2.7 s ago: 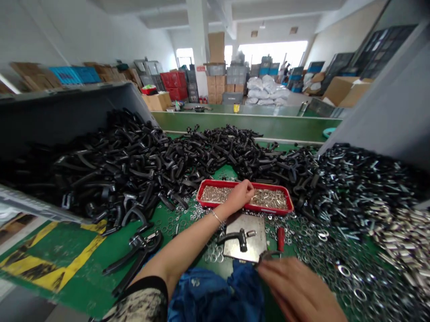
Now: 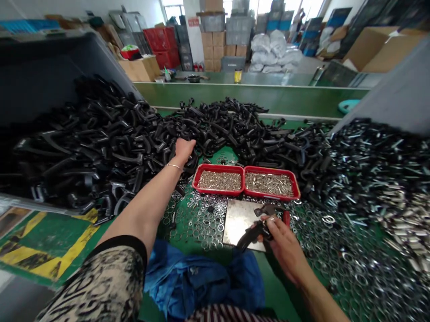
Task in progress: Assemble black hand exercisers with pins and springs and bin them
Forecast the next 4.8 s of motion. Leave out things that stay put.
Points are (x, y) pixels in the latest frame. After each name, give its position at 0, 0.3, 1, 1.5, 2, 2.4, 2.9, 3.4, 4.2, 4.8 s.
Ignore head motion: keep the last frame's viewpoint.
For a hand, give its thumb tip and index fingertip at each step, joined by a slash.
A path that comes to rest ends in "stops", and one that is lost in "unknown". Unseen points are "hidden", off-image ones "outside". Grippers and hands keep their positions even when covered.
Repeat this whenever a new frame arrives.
wooden-handled claw hammer: (275, 216) (275, 216) (275, 216) (275, 216) (275, 216) (275, 216) (275, 216) (275, 216) (275, 216) (298, 253)
black T-shaped exerciser handle: (253, 233) (250, 241) (263, 261) (259, 259) (255, 262) (246, 242) (246, 239) (246, 239) (250, 241) (253, 240)
black hooked exerciser handle: hidden (211, 180) (246, 223) (246, 223) (245, 246) (243, 221) (238, 225) (238, 225) (249, 220) (246, 218)
silver coil spring: (272, 226) (267, 226) (255, 224) (262, 223) (262, 248) (254, 224) stops
left hand: (195, 142)/(190, 142) (215, 172)/(220, 170) (254, 224)/(250, 238) (253, 227)/(250, 231) (256, 273)/(241, 245) (251, 233)/(238, 224) (257, 183)/(255, 184) (256, 185)/(255, 185) (250, 231)/(247, 230) (248, 239)/(250, 228)
right hand: (271, 221)/(262, 218) (258, 220)/(251, 229) (261, 229)/(261, 231) (260, 227)/(262, 235) (253, 250)/(247, 251) (257, 206)/(257, 202) (264, 182)/(266, 183) (272, 180)/(272, 180) (261, 219)/(263, 221) (281, 228)/(286, 227)

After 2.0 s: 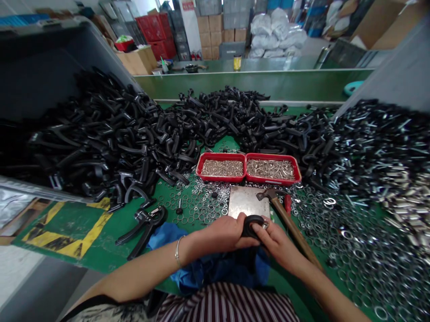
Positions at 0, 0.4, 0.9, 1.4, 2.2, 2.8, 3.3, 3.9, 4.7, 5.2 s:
wooden-handled claw hammer: (292, 227) (292, 227) (292, 227) (292, 227) (292, 227) (294, 228) (313, 244) (299, 240) (338, 239) (323, 226)
black T-shaped exerciser handle: (257, 238) (249, 222) (249, 220) (249, 220) (252, 221) (256, 221) (256, 221) (256, 221) (246, 219) (239, 200)
black hooked exerciser handle: (248, 224) (245, 204) (241, 208) (241, 208) (251, 203) (248, 201) (249, 202) (250, 201) (254, 208) (251, 213)
silver coil spring: (264, 225) (256, 206) (257, 207) (257, 207) (257, 208) (257, 209) (257, 208) hidden hidden (249, 196)
left hand: (258, 246)/(244, 225) (253, 213)/(241, 207) (258, 169)/(256, 169) (258, 169)/(256, 170) (252, 211)/(250, 211) (250, 219)/(252, 209) (251, 222)/(251, 213) (251, 222)/(253, 213) (250, 213)/(244, 191) (239, 208)/(242, 196)
right hand: (255, 226)/(250, 228) (258, 189)/(259, 185) (266, 167)/(267, 168) (273, 164)/(273, 164) (262, 201)/(265, 203) (282, 209)/(287, 207) (285, 211)/(290, 209) (289, 224)/(284, 218) (323, 207)/(322, 205) (283, 208)/(292, 211)

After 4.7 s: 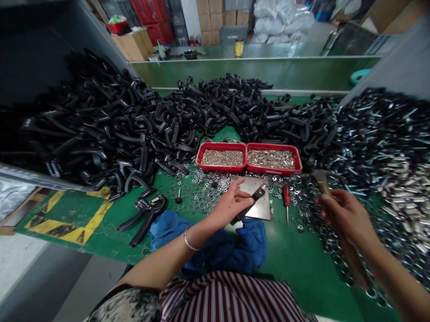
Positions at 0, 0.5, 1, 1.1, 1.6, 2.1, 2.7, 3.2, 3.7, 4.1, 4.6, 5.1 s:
wooden-handled claw hammer: (338, 224) (324, 211) stops
red-handled screwdriver: (286, 200) (285, 192) (268, 178) (264, 178) (263, 175) (255, 169) (257, 184) (287, 180) (278, 188) stops
black T-shaped exerciser handle: (246, 207) (240, 189) (242, 196) (241, 196) (240, 196) (240, 197) (240, 195) (241, 198) (240, 199) (240, 199) (240, 199) (238, 205)
black hooked exerciser handle: (254, 197) (251, 202) (255, 204) (255, 204) (255, 204) (254, 205) (253, 206) (254, 205) stops
left hand: (251, 201)/(245, 180) (239, 196)/(242, 185) (246, 203)/(243, 191) (245, 204)/(242, 191) (245, 204)/(242, 191) (246, 205)/(242, 192) (246, 206)/(242, 191) (244, 205)/(243, 192) (219, 159)/(221, 160) (216, 156)/(216, 157) (218, 154)/(219, 155) (248, 191)/(244, 193)
right hand: (323, 196)/(322, 195) (283, 197)/(291, 201) (264, 182)/(265, 182) (260, 182)/(261, 182) (259, 180)/(261, 181) (255, 171)/(252, 178) (252, 186)/(256, 186) (283, 179)/(280, 183) (257, 170)/(256, 173) (236, 157)/(238, 158) (238, 153)/(238, 155) (271, 194)/(270, 195)

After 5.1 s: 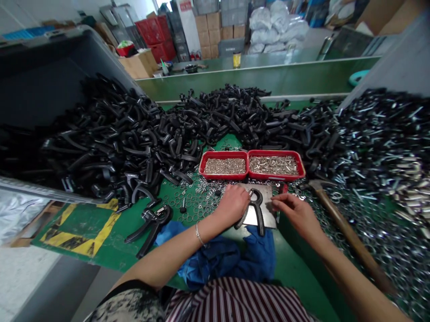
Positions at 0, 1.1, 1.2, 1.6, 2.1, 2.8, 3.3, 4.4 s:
wooden-handled claw hammer: (347, 230) (347, 230) (347, 230) (347, 230) (343, 215) (277, 218) (298, 228) (298, 203)
left hand: (251, 199)/(247, 200) (232, 177)/(234, 177) (227, 171)/(229, 171) (215, 165)/(216, 166) (217, 164)/(216, 164) (222, 175)/(224, 173) (246, 187)/(247, 187) (253, 203)/(251, 197)
right hand: (275, 201)/(274, 202) (251, 201)/(252, 203) (252, 201)/(251, 203) (259, 206)/(253, 201) (330, 209)/(339, 213) (273, 215)/(268, 214) (282, 212)/(284, 223) (287, 198)/(281, 199)

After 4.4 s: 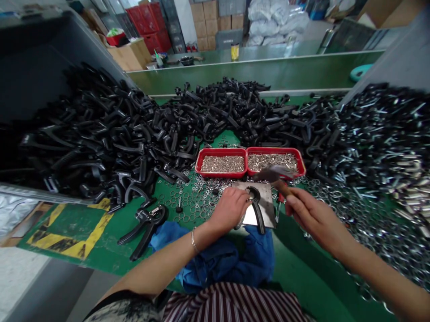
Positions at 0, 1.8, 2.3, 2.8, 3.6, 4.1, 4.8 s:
wooden-handled claw hammer: (301, 206) (284, 245) stops
black T-shaped exerciser handle: hidden hidden (61, 197) (201, 189) (213, 183) (239, 195) (240, 195)
silver coil spring: hidden hidden hidden hidden (266, 201) (274, 196) (265, 197)
left hand: (252, 204)/(250, 197) (146, 193)/(149, 193) (107, 185)/(111, 186) (191, 191)/(195, 189) (236, 183)/(238, 181) (262, 195)/(263, 191) (263, 196)/(263, 193)
right hand: (288, 199)/(281, 200) (316, 226)/(309, 216) unknown

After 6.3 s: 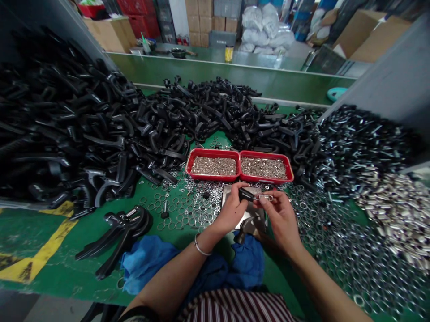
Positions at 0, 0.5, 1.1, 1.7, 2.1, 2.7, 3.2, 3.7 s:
black T-shaped exerciser handle: (246, 195) (243, 210) (244, 200) (249, 206) (252, 206) (240, 206) (240, 206) (244, 199)
silver coil spring: (264, 197) (247, 188) (238, 191) (244, 193) (249, 197) (231, 184) (231, 186) (236, 185)
black-knobbed adjustment screw: hidden hidden hidden hidden hidden (333, 185) (253, 190) (254, 200)
left hand: (245, 202)/(246, 187) (248, 192)/(246, 195) (247, 191)/(249, 195) (250, 194)/(251, 197) (257, 203)/(257, 204) (241, 185)/(243, 191) (242, 185)/(246, 189) (246, 189)/(245, 192)
right hand: (262, 198)/(264, 195) (272, 202)/(273, 202) (271, 202)/(270, 199) (254, 208)/(256, 205) (258, 203)/(251, 220) (328, 185)/(328, 186) (255, 193)/(258, 183) (254, 209)/(253, 203)

